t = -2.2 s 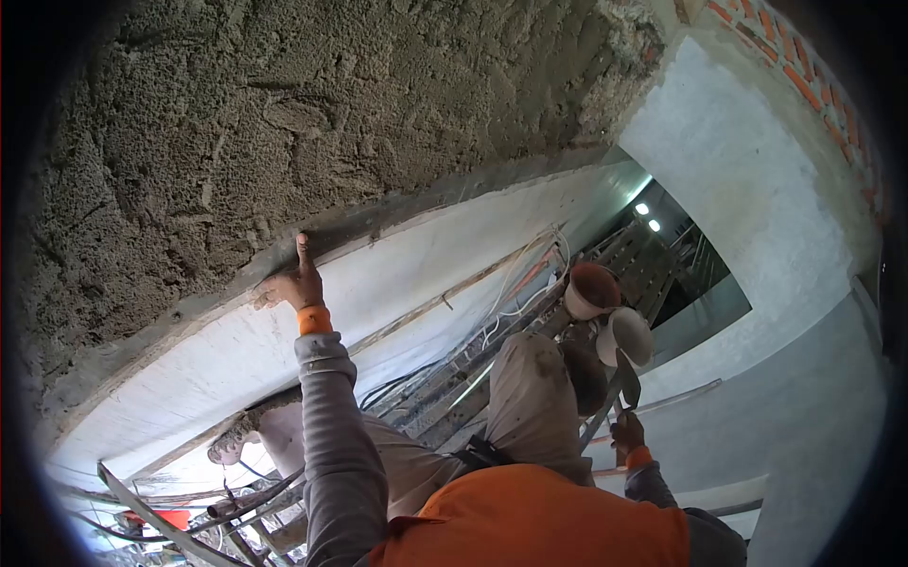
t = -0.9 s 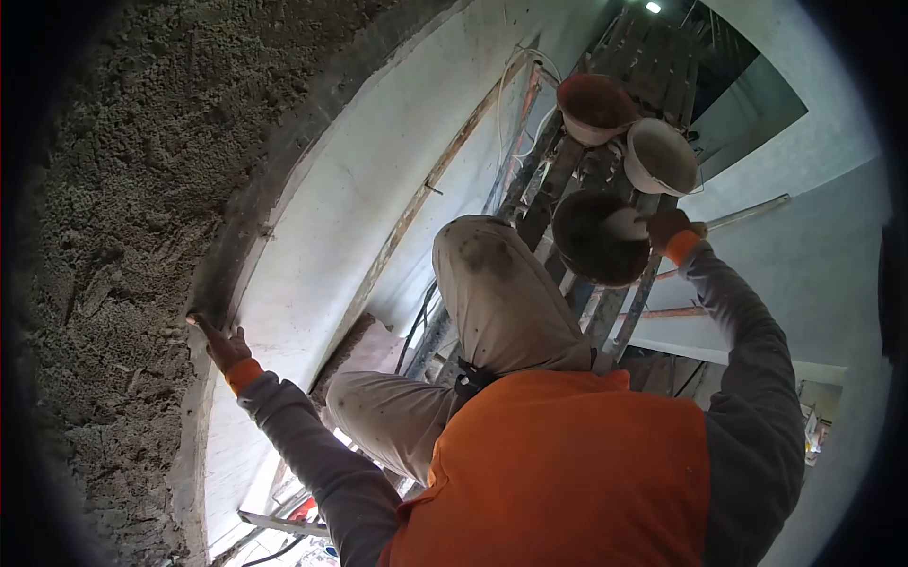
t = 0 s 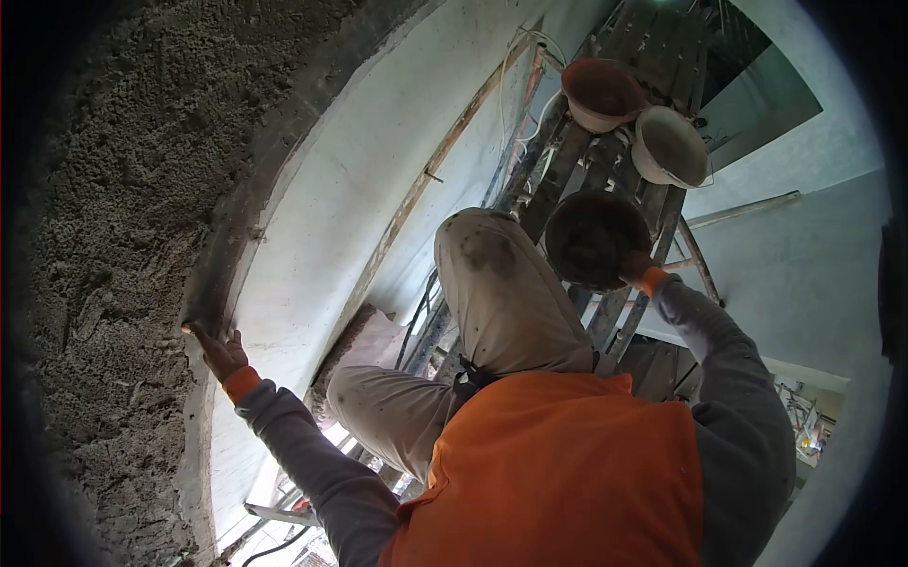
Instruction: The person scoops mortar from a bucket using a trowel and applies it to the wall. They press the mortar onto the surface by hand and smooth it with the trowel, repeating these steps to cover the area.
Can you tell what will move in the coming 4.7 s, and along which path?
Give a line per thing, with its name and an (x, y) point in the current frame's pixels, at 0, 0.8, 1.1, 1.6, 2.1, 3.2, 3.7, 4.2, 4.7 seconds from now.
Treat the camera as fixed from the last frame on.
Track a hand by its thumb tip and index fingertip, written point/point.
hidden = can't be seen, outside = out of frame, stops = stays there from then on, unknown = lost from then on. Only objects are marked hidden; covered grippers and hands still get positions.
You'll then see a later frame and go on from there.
pointed trowel with wooden handle: (613, 259) (619, 275) (625, 273) (682, 48) hidden hidden outside outside hidden
left hand: (185, 327)/(203, 320) (187, 328)/(201, 326) (187, 330)/(200, 326) (220, 319)/(194, 330) (189, 326)/(207, 334) stops
right hand: (622, 276)/(624, 274) (634, 283)/(636, 290) (638, 282)/(633, 283) (647, 54)/(648, 43) outside unknown

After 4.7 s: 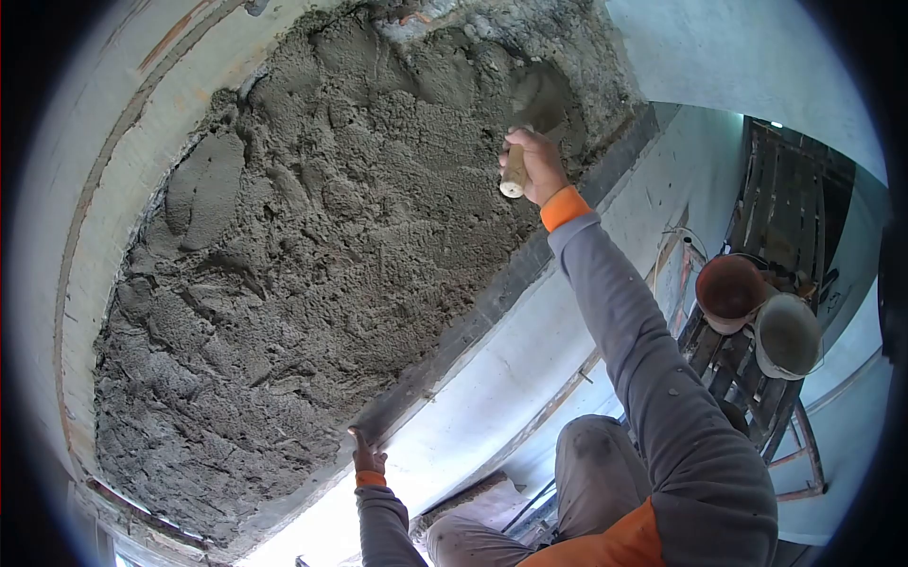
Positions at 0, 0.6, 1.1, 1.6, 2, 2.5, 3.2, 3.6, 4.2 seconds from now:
pointed trowel with wooden handle: (528, 120) (650, 171) (583, 303) (738, 423) (705, 438) (716, 455) (715, 456) (702, 458) (699, 474)
right hand: (515, 133)/(511, 136) (597, 183)/(614, 180) (569, 347)/(572, 331) (751, 432)/(757, 422) (719, 459)/(722, 455) (726, 473)/(729, 463) (722, 466)/(725, 466) (710, 472)/(712, 475) (715, 480)/(721, 484)

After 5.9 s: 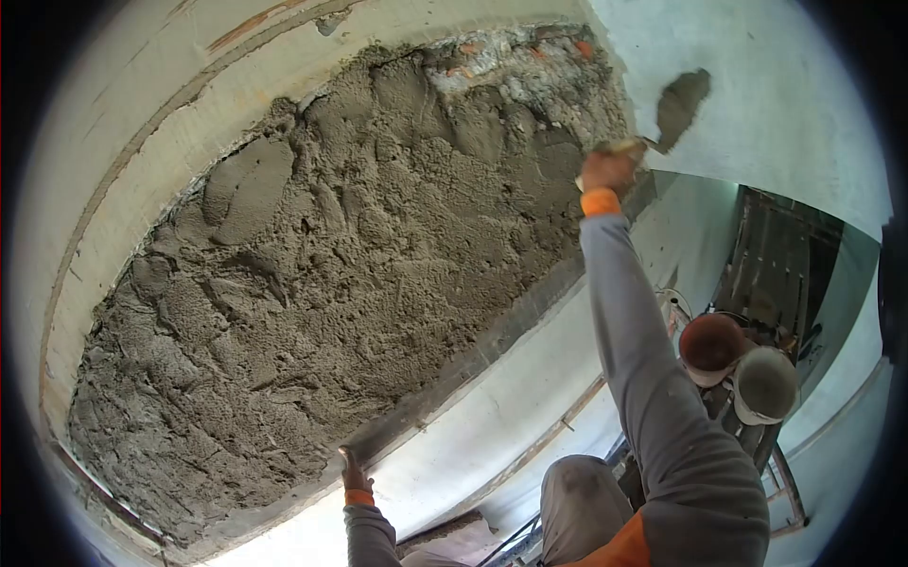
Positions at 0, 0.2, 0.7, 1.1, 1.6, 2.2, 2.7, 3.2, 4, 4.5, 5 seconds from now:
pointed trowel with wooden handle: (658, 142) (525, 134) (578, 155) (521, 150) (527, 136) (505, 178) (520, 448) (508, 463) (524, 460) (531, 456) (522, 462)
left hand: (341, 448)/(348, 461) (343, 450)/(346, 461) (338, 450)/(346, 464) (339, 450)/(347, 465) (339, 449)/(349, 461) (339, 448)/(353, 462) (345, 445)/(366, 460) (354, 443)/(350, 475) (378, 461)/(365, 447) (382, 458)/(368, 467) (368, 428)/(311, 421)
right hand: (598, 148)/(623, 145) (512, 182)/(517, 175) (542, 167)/(545, 171) (495, 160)/(498, 164) (532, 131)/(529, 137) (487, 230)/(493, 211) (496, 492)/(505, 478) (494, 509)/(504, 495) (497, 502)/(510, 488) (500, 492)/(512, 483) (500, 492)/(510, 482)

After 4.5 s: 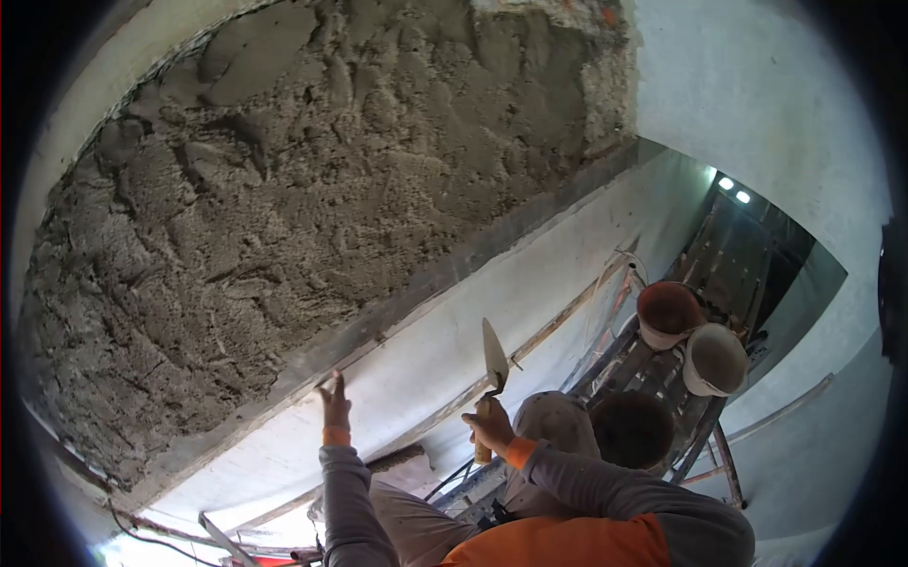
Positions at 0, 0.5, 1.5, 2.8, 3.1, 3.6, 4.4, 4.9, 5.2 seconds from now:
pointed trowel with wooden handle: (498, 380) (488, 386) (478, 394) (470, 399) (478, 396) (481, 393) (404, 370) (148, 296) (122, 234)
left hand: (338, 373)/(320, 385) (332, 332)/(269, 321) (195, 325)/(144, 335) (138, 312)/(95, 314) (161, 299)/(107, 283) (189, 293)/(124, 293) (181, 309)/(124, 301) (355, 440)/(308, 427) (424, 472)/(382, 453)
right hand: (464, 417)/(476, 408) (463, 417)/(473, 408) (462, 414)/(468, 414) (455, 419)/(460, 418) (458, 416)/(467, 415) (462, 414)/(469, 412) (427, 418)/(430, 398) (187, 305)/(180, 284) (154, 240)/(150, 219)

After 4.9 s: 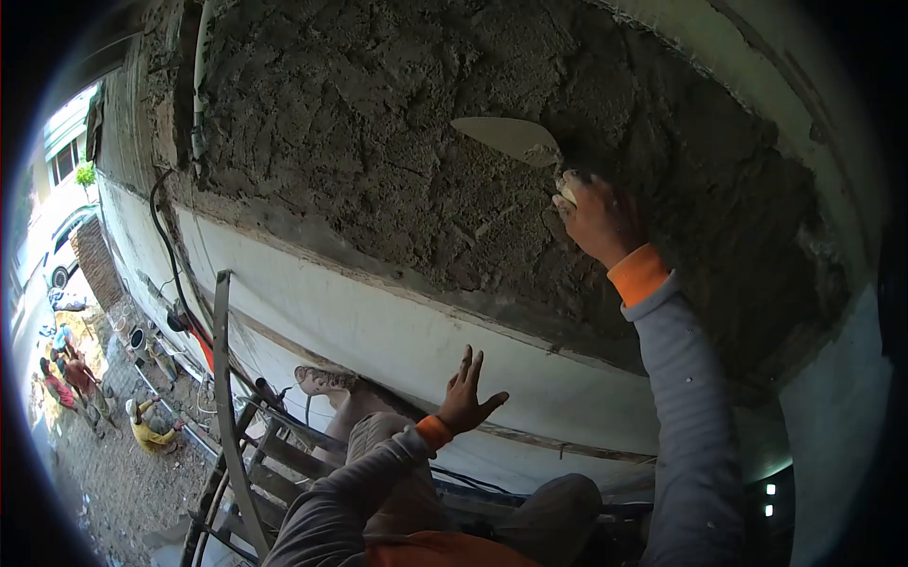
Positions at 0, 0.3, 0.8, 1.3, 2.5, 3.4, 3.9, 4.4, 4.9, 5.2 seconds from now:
pointed trowel with wooden handle: (539, 150) (583, 99) (641, 70) (697, 52) (699, 172) (779, 118) (727, 121) (711, 140) (722, 136) (733, 134)
left hand: (504, 397)/(477, 352) (493, 460)/(480, 419) (490, 462)/(477, 421) (488, 463)/(475, 420) (496, 467)/(485, 426) stops
right hand: (568, 202)/(576, 183) (610, 145)/(616, 129) (668, 120)/(673, 100) (707, 108)/(720, 91) (722, 219)/(729, 203) (779, 176)/(791, 159) (746, 149)/(756, 164) (724, 187)/(738, 179) (736, 178)/(745, 173) (744, 166)/(755, 174)

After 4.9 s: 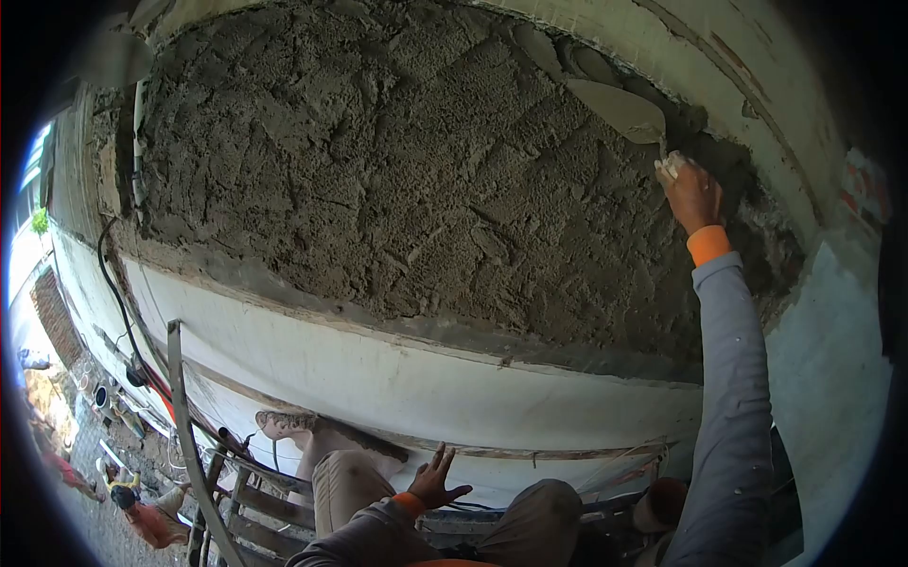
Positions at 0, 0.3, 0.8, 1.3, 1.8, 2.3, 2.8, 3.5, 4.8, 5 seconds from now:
pointed trowel with wooden handle: (647, 128) (659, 124) (682, 148) (660, 180) (600, 235) (519, 253) (563, 154) (687, 237) (515, 440) (520, 450)
left hand: (470, 491)/(451, 450) (468, 490)/(449, 450) (466, 491)/(446, 451) (468, 491)/(448, 451) (470, 489)/(451, 449) (468, 487)/(447, 447) (462, 486)/(440, 446) (467, 487)/(447, 448) (470, 380)/(452, 331) (471, 379)/(452, 331)
right hand: (665, 167)/(674, 160) (673, 154)/(686, 160) (696, 171)/(706, 188) (675, 210)/(687, 220) (619, 274)/(631, 260) (556, 248)/(558, 236) (598, 163)/(608, 156) (682, 261)/(667, 251) (501, 466)/(503, 468) (507, 473)/(506, 475)

